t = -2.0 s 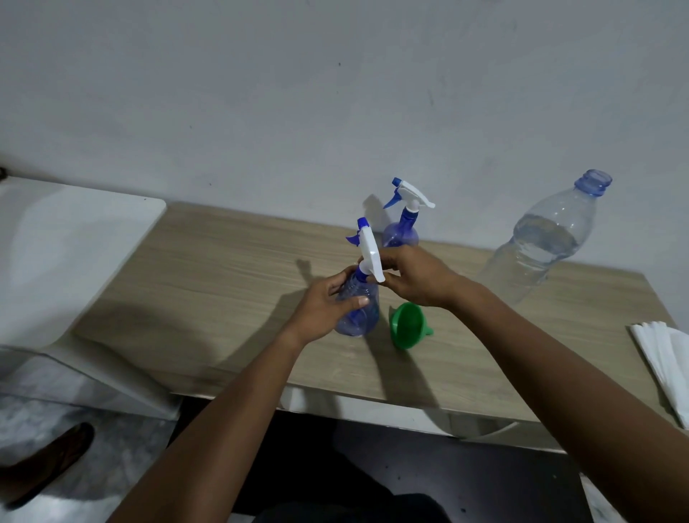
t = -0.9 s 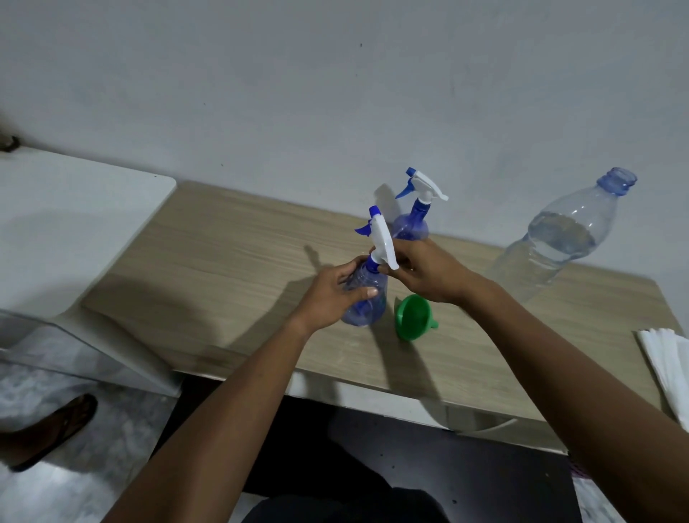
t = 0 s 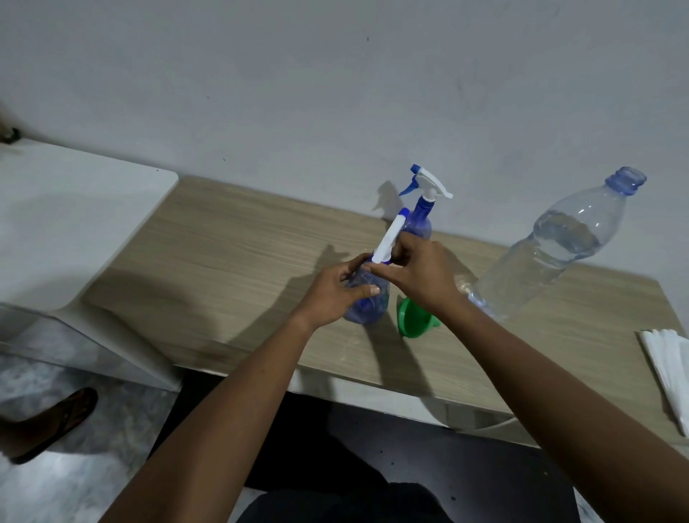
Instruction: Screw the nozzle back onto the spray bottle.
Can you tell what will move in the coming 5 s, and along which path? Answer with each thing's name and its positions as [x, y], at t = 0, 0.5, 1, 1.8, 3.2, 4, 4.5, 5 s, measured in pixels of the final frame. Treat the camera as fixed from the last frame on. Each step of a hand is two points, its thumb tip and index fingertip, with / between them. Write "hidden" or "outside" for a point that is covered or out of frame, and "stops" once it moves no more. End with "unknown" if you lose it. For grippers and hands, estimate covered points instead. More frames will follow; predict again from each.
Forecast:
light blue spray bottle: [367, 298] [367, 297] [367, 297] [365, 299] [366, 300] [366, 300] [368, 301] [359, 335]
white and dark blue spray nozzle: [390, 237] [389, 236] [387, 240] [388, 242] [390, 242] [390, 244] [389, 246] [388, 264]
left hand: [375, 290]/[372, 259] [373, 292]/[372, 260] [370, 292]/[372, 265] [368, 291]/[371, 262] [372, 292]/[375, 260] [371, 294]/[374, 263] [372, 294]/[375, 262] [366, 323]/[372, 301]
right hand: [368, 267]/[391, 268] [381, 270]/[392, 263] [372, 267]/[380, 262] [378, 269]/[374, 258] [378, 275]/[382, 260] [378, 280]/[385, 261] [374, 274]/[376, 262] [364, 293]/[382, 256]

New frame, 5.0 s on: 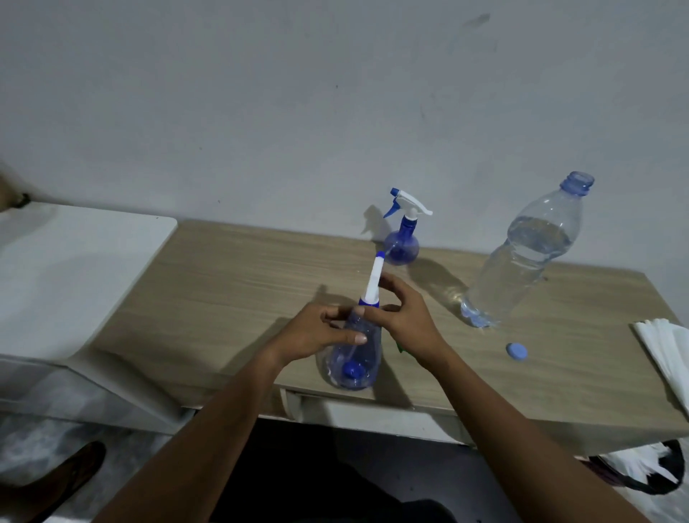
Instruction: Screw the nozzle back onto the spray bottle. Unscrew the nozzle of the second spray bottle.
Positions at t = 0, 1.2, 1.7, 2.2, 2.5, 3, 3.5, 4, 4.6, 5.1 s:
light blue spray bottle: [356, 352] [352, 390] [354, 319] [362, 235] stops
white and dark blue spray nozzle: [374, 280] [359, 305] [365, 241] [359, 192] [359, 187] stops
round dark blue spray bottle: [402, 244] [402, 244] [402, 244] [402, 244] [399, 243] [389, 261] [363, 336] [360, 338] [362, 342] [362, 344]
white and blue spray nozzle: [409, 203] [409, 203] [409, 203] [409, 203] [409, 204] [407, 209] [367, 287] [364, 297] stops
left hand: [361, 339]/[365, 317] [359, 348]/[349, 359] [367, 303]/[358, 287] [378, 229]/[362, 222] [379, 223]/[361, 214] [366, 240]/[356, 229] [360, 337]/[370, 311] [357, 334]/[364, 311] [352, 335]/[362, 312] [346, 334]/[363, 316]
right hand: [355, 310]/[370, 275] [346, 317]/[349, 327] [354, 278]/[359, 266] [405, 228]/[417, 226] [402, 222]/[415, 217] [392, 236]/[404, 234] [356, 315]/[377, 312] [365, 325]/[361, 307] [356, 318]/[367, 308] [348, 320]/[369, 317]

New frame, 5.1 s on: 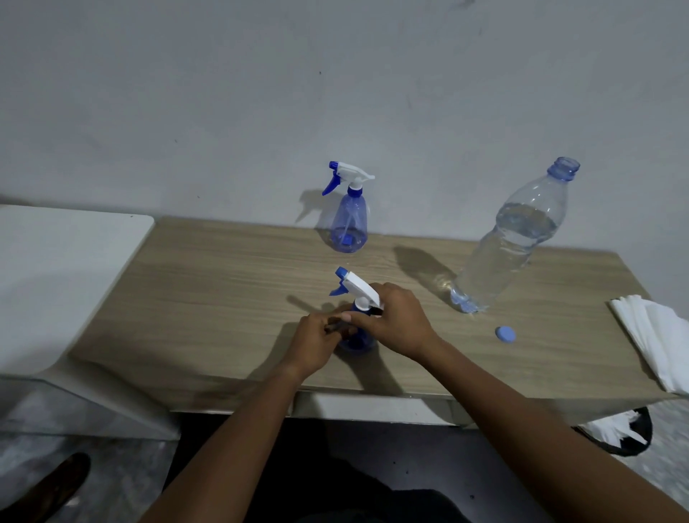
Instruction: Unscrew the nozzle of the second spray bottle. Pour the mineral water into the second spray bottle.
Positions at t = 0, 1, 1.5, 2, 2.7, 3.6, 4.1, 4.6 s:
round dark blue spray bottle: [357, 336] [357, 334] [357, 332] [359, 333] [364, 326] [370, 324] [374, 325] [396, 331]
white and blue spray nozzle: [358, 289] [358, 285] [360, 290] [360, 294] [410, 190] [380, 277] stops
green plastic funnel: [406, 318] [406, 318] [406, 318] [406, 318] [406, 318] [406, 318] [415, 309] [413, 279]
left hand: [342, 328]/[357, 309] [346, 330]/[358, 323] [353, 328]/[359, 308] [352, 330]/[359, 309] [361, 324]/[363, 305] [366, 326]/[365, 304] [373, 327]/[372, 309] [397, 329]/[395, 323]
right hand: [344, 314]/[365, 309] [344, 310]/[365, 297] [371, 317]/[360, 301] [362, 317]/[372, 308] [407, 225]/[412, 207] [409, 289]/[402, 273] [414, 332]/[416, 296] [420, 308]/[419, 274]

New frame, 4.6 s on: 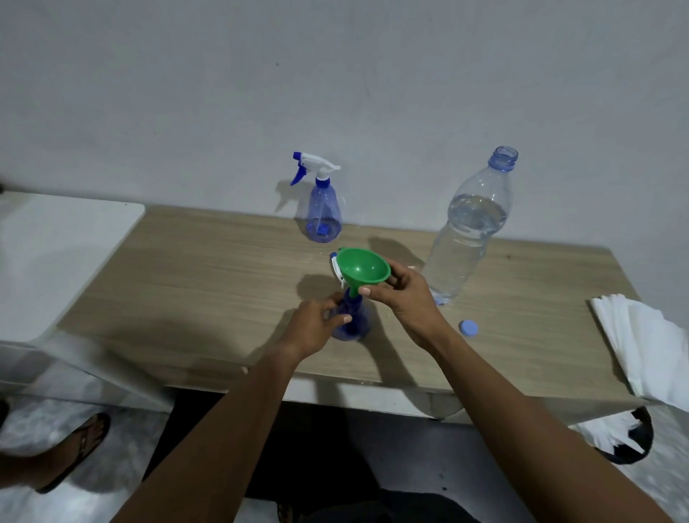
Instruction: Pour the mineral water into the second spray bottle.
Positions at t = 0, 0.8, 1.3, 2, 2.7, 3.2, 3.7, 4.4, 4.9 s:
round dark blue spray bottle: [350, 319] [369, 310] stops
large clear water bottle: [472, 224] [472, 224] [468, 225] [472, 278] [479, 346] [479, 345] [490, 347] [495, 348] [496, 347]
left hand: [347, 317]/[347, 312] [366, 306]/[364, 292] [371, 303]/[366, 293] [369, 304]/[365, 292] [365, 306]/[367, 295] [364, 306]/[362, 304] [364, 307]/[366, 296] stops
right hand: [363, 297]/[368, 264] [443, 258]/[482, 255] [440, 228]/[495, 202] [448, 272]/[479, 226] [450, 335]/[446, 292] [449, 335]/[436, 293] [454, 336]/[440, 302] stops

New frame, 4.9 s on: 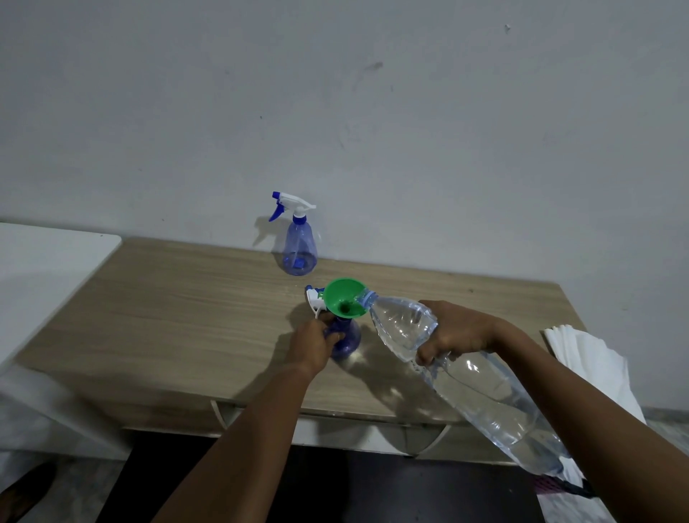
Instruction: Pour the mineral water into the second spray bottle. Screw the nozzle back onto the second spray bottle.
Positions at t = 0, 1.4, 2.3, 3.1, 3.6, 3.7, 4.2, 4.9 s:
round dark blue spray bottle: [343, 336] [344, 336] [336, 364] [309, 341] [307, 338] [306, 337] stops
white and blue spray nozzle: [314, 300] [314, 300] [314, 300] [314, 300] [314, 300] [314, 300] [315, 295] [320, 235]
green plastic funnel: [346, 299] [346, 299] [340, 321] [357, 329] [351, 330] stops
large clear water bottle: [455, 372] [426, 265] stops
left hand: [339, 336]/[338, 328] [340, 333]/[335, 325] [329, 359]/[335, 348] [305, 341]/[303, 321] [302, 341]/[302, 320] [300, 339]/[300, 320] stops
right hand: [421, 359]/[405, 329] [405, 265]/[444, 238] [340, 353]/[346, 300] [349, 350]/[360, 310] [338, 321]/[352, 293] [330, 308]/[336, 291] [324, 308]/[322, 301] [322, 262]/[316, 250]

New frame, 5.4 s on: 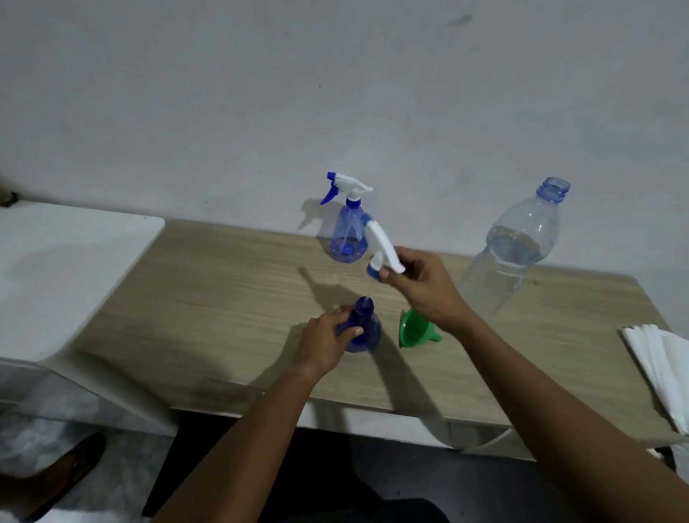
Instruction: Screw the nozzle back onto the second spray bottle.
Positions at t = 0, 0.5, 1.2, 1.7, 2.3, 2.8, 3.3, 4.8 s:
white and blue spray nozzle: [382, 247] [365, 283] stops
left hand: [359, 328]/[358, 307] [353, 332]/[358, 318] [357, 328]/[358, 316] [358, 330]/[358, 319] [357, 330]/[357, 326] [357, 329]/[353, 329] [355, 328]/[351, 331] [355, 330]/[355, 324]
right hand: [380, 272]/[373, 257] [364, 309]/[364, 293] [370, 313]/[365, 294] [371, 308]/[367, 300] [357, 312]/[372, 303] [369, 320]/[375, 299] [365, 312]/[363, 306] [363, 312]/[357, 300]

